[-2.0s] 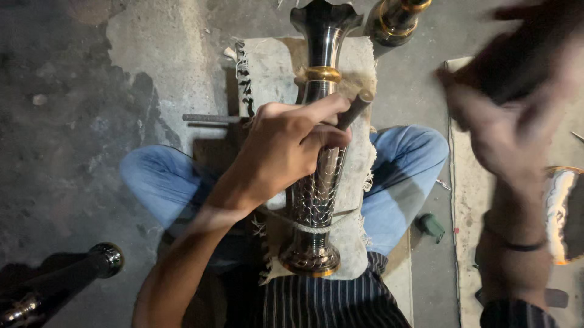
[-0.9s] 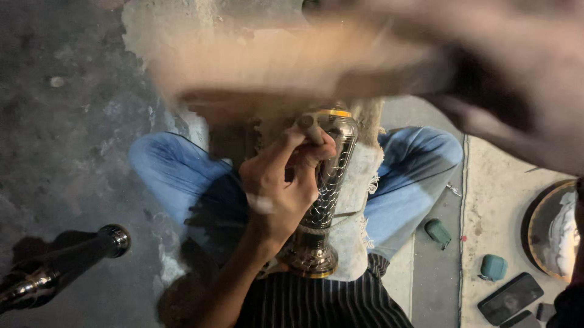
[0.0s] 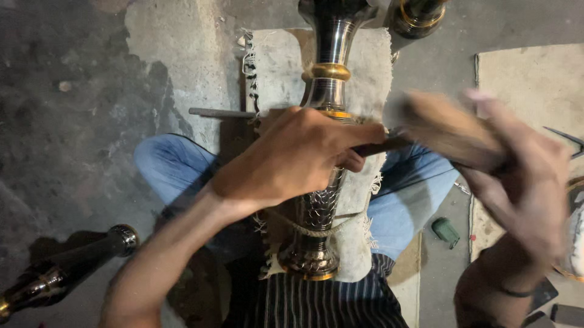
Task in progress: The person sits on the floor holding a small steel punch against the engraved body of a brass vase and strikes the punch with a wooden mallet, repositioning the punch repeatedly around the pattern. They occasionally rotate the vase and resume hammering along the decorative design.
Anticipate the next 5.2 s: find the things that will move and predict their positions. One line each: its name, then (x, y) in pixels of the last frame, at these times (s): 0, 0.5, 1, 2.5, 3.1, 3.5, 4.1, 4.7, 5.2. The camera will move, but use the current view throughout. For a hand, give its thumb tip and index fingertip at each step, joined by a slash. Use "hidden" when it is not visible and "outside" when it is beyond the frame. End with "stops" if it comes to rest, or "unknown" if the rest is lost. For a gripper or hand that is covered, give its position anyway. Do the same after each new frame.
small steel punch: (370, 148) (382, 181) (328, 128) (295, 147) (305, 162) (314, 155) (341, 150) (368, 159) (379, 191)
wooden mallet stick: (452, 132) (524, 202) (508, 123) (300, 83) (313, 137) (360, 113) (416, 108) (435, 147) (510, 220)
left hand: (343, 139)/(392, 134) (345, 159)/(406, 164) (326, 141)/(339, 119) (302, 158)/(302, 151) (312, 164)/(307, 159) (311, 162)/(316, 158) (335, 163)/(339, 140) (348, 165)/(378, 156) (346, 179)/(398, 180)
right hand: (469, 164)/(482, 113) (427, 189)/(469, 161) (433, 159)/(490, 130) (389, 94)/(313, 18) (397, 99)/(316, 66) (426, 114)/(373, 67) (459, 141)/(438, 64) (448, 179)/(476, 135) (435, 197)/(470, 191)

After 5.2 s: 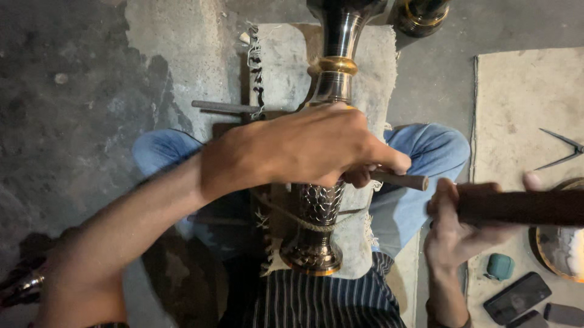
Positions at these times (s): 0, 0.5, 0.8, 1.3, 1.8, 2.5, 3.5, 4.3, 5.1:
small steel punch: (388, 178) (310, 121) (321, 138) (325, 131) (312, 144) hidden (394, 191) (374, 147) (327, 164)
wooden mallet stick: (516, 207) (446, 160) (447, 110) (416, 61) (377, 90) (316, 135) (453, 179) (486, 193) (383, 119)
left hand: (353, 167)/(407, 166) (325, 141)/(322, 131) (324, 146)/(327, 137) (319, 142)/(329, 135) (317, 152)/(318, 143) (313, 168)/(305, 161) (357, 181)/(416, 181) (376, 165)/(399, 154) (337, 172)/(331, 155)
right hand: (440, 187)/(474, 180) (417, 169)/(431, 159) (414, 137)/(431, 126) (439, 100)/(424, 47) unknown

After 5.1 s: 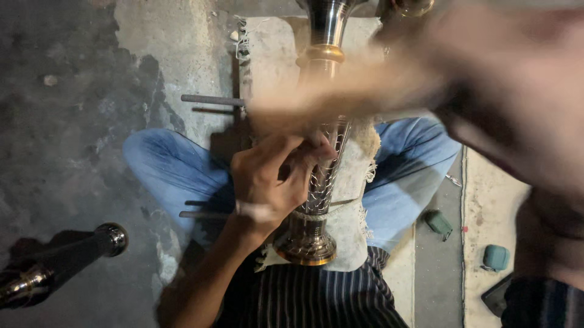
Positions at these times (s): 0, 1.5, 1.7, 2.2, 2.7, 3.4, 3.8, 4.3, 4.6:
small steel punch: (316, 141) (377, 159) (379, 164) (215, 133) (188, 136) (375, 159) (371, 170) (363, 160) (355, 150)
wooden mallet stick: (365, 91) (471, 159) (434, 170) (402, 39) (433, 91) (469, 153) (447, 182) (445, 159) (489, 149)
left hand: (326, 149)/(319, 132) (339, 144)/(391, 141) (348, 154)/(397, 150) (240, 148)/(229, 138) (211, 149)/(199, 134) (341, 152)/(393, 144) (338, 158)/(397, 155) (331, 138)/(387, 137) (335, 138)/(372, 136)
right hand: (423, 101)/(413, 12) (441, 165)/(459, 141) (429, 169)/(450, 145) (386, 17)/(408, 17) unknown

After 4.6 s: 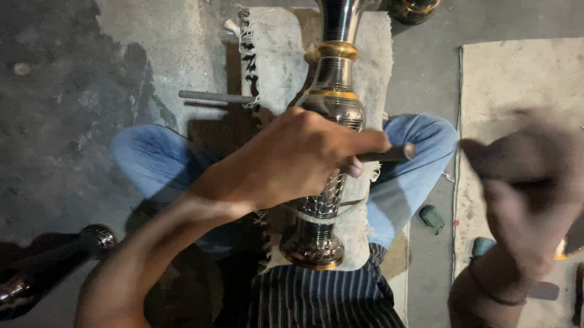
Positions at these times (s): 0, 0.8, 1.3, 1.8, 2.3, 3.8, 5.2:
small steel punch: (376, 155) (303, 153) (313, 149) (326, 144) (337, 140) (399, 160) (327, 153)
wooden mallet stick: (516, 157) (460, 72) (307, 123) (358, 105) (403, 95) (474, 161) (427, 67)
left hand: (355, 142)/(394, 142) (322, 159)/(314, 151) (316, 156)/(313, 145) (323, 153)/(327, 138) (343, 152)/(349, 139) (357, 152)/(417, 144) (333, 157)/(329, 145)
right hand: (461, 163)/(486, 125) (414, 113)/(436, 103) (425, 93)/(399, 53) (430, 82)/(391, 30) (455, 105)/(471, 26) (438, 177)/(482, 153) (466, 109)/(504, 51)

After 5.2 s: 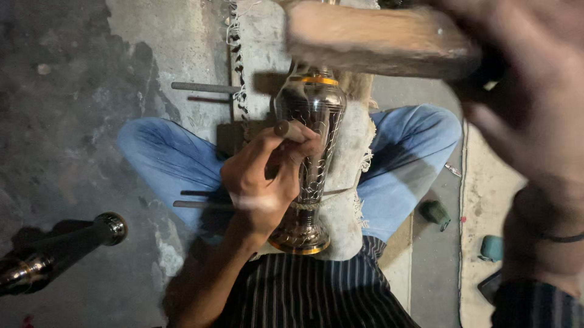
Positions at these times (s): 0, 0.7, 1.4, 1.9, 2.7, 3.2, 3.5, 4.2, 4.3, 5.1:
small steel punch: (297, 134) (333, 128) (382, 134) (389, 146) (366, 114) (346, 114) (299, 115) (312, 130) (311, 129) (344, 119)
wooden mallet stick: (392, 44) (388, 82) (479, 119) (436, 156) (519, 55) (401, 72) (442, 108) (394, 46) (408, 30) (513, 55)
left hand: (306, 139)/(298, 126) (322, 140)/(331, 123) (344, 119)/(392, 119) (351, 142)/(405, 131) (324, 115)/(367, 106) (317, 130)/(341, 106) (318, 124)/(323, 115) (324, 133)/(318, 118) (318, 133)/(313, 124) (324, 136)/(347, 113)
right hand: (436, 86)/(464, 20) (438, 94)/(404, 22) (419, 145)/(455, 114) (419, 156)/(464, 138) (441, 92)/(479, 54) (427, 92)/(435, 19) (427, 130)/(445, 83) (428, 90)/(448, 49) (439, 84)/(429, 39) (469, 107)/(440, 42)

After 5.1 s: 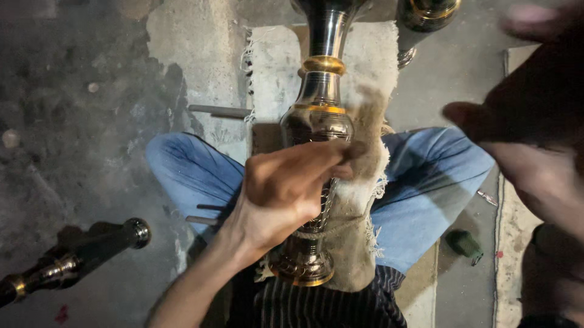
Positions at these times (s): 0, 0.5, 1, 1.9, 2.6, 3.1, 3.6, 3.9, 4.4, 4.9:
small steel punch: (345, 154) (343, 100) (382, 146) (327, 145) (323, 148) (347, 137) (381, 143) (401, 158) stops
wooden mallet stick: (538, 91) (485, 122) (465, 135) (376, 107) (414, 90) (461, 92) (448, 161) (455, 166) (497, 184) (498, 174)
left hand: (325, 169)/(347, 149) (358, 126)/(364, 110) (349, 155)/(389, 134) (313, 162)/(329, 139) (325, 157)/(325, 143) (332, 164)/(338, 144) (358, 151)/(391, 136) (372, 152)/(434, 136) (364, 159)/(421, 143) (363, 158)/(432, 139)
right hand: (489, 144)/(452, 76) (432, 154)/(464, 126) (423, 153)/(449, 142) (468, 111)/(423, 53) (481, 125)/(486, 42) (478, 137)/(486, 62) (413, 166)/(435, 157) (411, 175)/(430, 166) (434, 178)/(490, 155) (423, 178)/(480, 155)

